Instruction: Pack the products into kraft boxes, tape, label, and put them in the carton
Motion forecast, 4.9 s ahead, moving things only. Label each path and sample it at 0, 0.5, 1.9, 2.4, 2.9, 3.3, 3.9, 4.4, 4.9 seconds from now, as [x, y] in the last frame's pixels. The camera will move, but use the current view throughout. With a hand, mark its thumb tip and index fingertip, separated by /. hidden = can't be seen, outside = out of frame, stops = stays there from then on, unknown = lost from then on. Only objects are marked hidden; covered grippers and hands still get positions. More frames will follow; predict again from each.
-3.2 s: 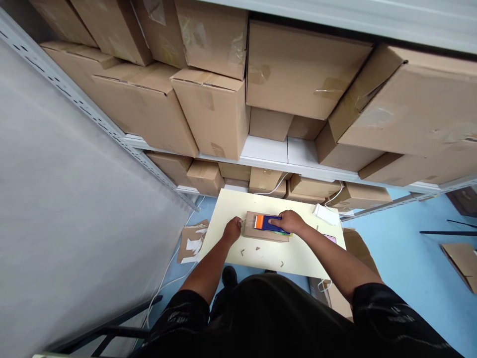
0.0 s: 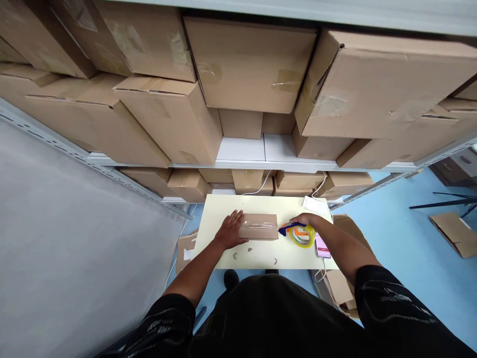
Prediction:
orange and blue tape dispenser: [297, 233] [295, 220] [295, 225] [294, 224] [286, 231] [287, 237] [287, 246] [295, 274] [291, 272]
left hand: [248, 240]/[245, 214] [248, 240]/[245, 215] [241, 221]/[240, 226] [232, 231]/[232, 230] [274, 218]/[274, 213] [279, 219]/[277, 224] [275, 217]/[274, 219] [280, 217]/[278, 220] [283, 225]/[281, 222]
right hand: [287, 220]/[297, 226] [293, 225]/[297, 230] [276, 217]/[272, 222] [288, 230]/[291, 229] [291, 243]/[289, 238] [290, 245]/[289, 244] [288, 248]/[292, 258] [297, 266]/[292, 278] [293, 261]/[285, 273]

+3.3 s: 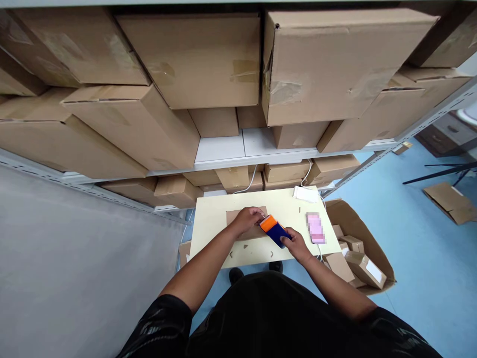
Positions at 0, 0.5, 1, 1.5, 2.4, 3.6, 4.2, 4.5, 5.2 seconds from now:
orange and blue tape dispenser: [275, 230] [276, 239] [288, 264] [285, 263] [278, 263] [272, 246] [274, 228] [269, 261] [277, 238]
left hand: [265, 213]/[264, 218] [262, 212]/[262, 214] [269, 211]/[267, 214] [275, 218]/[272, 215] [265, 215]/[267, 212] [233, 248]/[243, 223] [256, 240]/[247, 217] [258, 238]/[247, 217] [246, 243]/[252, 229]
right hand: [279, 237]/[279, 236] [278, 240]/[284, 249] [290, 256]/[287, 269] [287, 252]/[281, 264] [279, 253]/[274, 261] [277, 238]/[269, 242] [274, 219]/[270, 227] [273, 250]/[265, 256] [280, 230]/[272, 235]

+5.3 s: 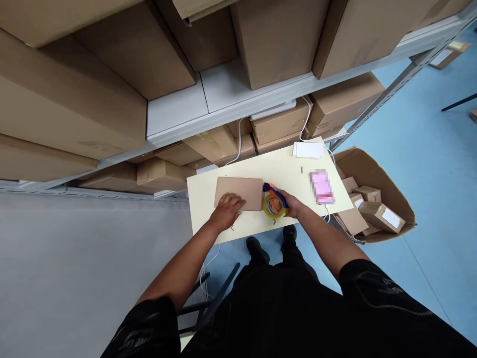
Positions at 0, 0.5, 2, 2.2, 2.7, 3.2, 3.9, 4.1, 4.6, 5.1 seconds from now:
orange and blue tape dispenser: [274, 201] [268, 192] [260, 192] [261, 194] [263, 227] [269, 207] [270, 192] [268, 203] [257, 221] [259, 191]
left hand: [239, 212]/[246, 200] [244, 205]/[240, 186] [242, 217]/[238, 195] [242, 218]/[238, 195] [246, 213]/[237, 192] [251, 216]/[239, 193] [241, 210]/[233, 186] [242, 210]/[233, 186] [247, 203]/[230, 187] [237, 223]/[236, 199]
right hand: [277, 190]/[271, 198] [271, 179]/[267, 188] [264, 176]/[262, 186] [265, 179]/[263, 190] [273, 211]/[265, 220] [277, 193]/[269, 202] [271, 179]/[270, 189] [275, 190]/[270, 199] [269, 213]/[259, 218] [266, 178]/[262, 189]

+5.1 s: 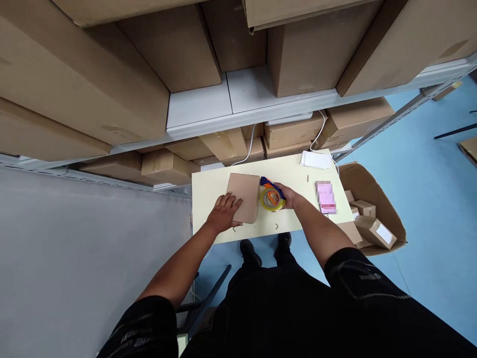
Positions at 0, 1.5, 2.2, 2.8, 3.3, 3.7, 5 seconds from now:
orange and blue tape dispenser: [271, 195] hidden [291, 207] stops
left hand: [240, 224]/[242, 200] [250, 220]/[242, 195] [249, 221]/[243, 195] [231, 212]/[226, 203] [238, 217]/[236, 215] [231, 217]/[235, 215] unknown

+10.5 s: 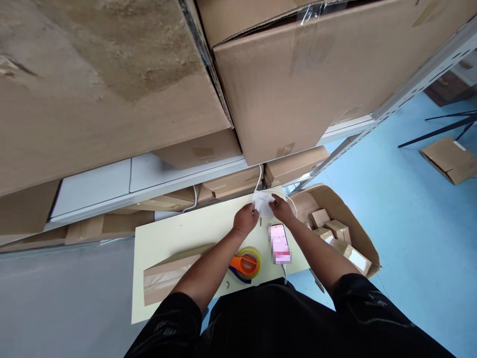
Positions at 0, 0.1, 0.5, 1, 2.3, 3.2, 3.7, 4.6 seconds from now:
white label sheet: [263, 206] [263, 206] [267, 208] [272, 207] [304, 217] [181, 267] [126, 329] [130, 342]
stack of white labels: [262, 200] [262, 200] [261, 199] [264, 199] [265, 203] [260, 212] stops
left hand: [255, 211]/[255, 212] [254, 210]/[255, 212] [268, 215]/[269, 214] [263, 211]/[268, 202] [267, 214]/[270, 196] [157, 282]/[171, 274] [93, 355]/[119, 331] [99, 344]/[105, 328]
right hand: [271, 203]/[270, 199] [270, 201]/[269, 203] [270, 204]/[269, 210] [274, 206]/[275, 212] [310, 216]/[311, 224] [204, 265]/[211, 256] [151, 322]/[164, 307] [144, 333]/[154, 310]

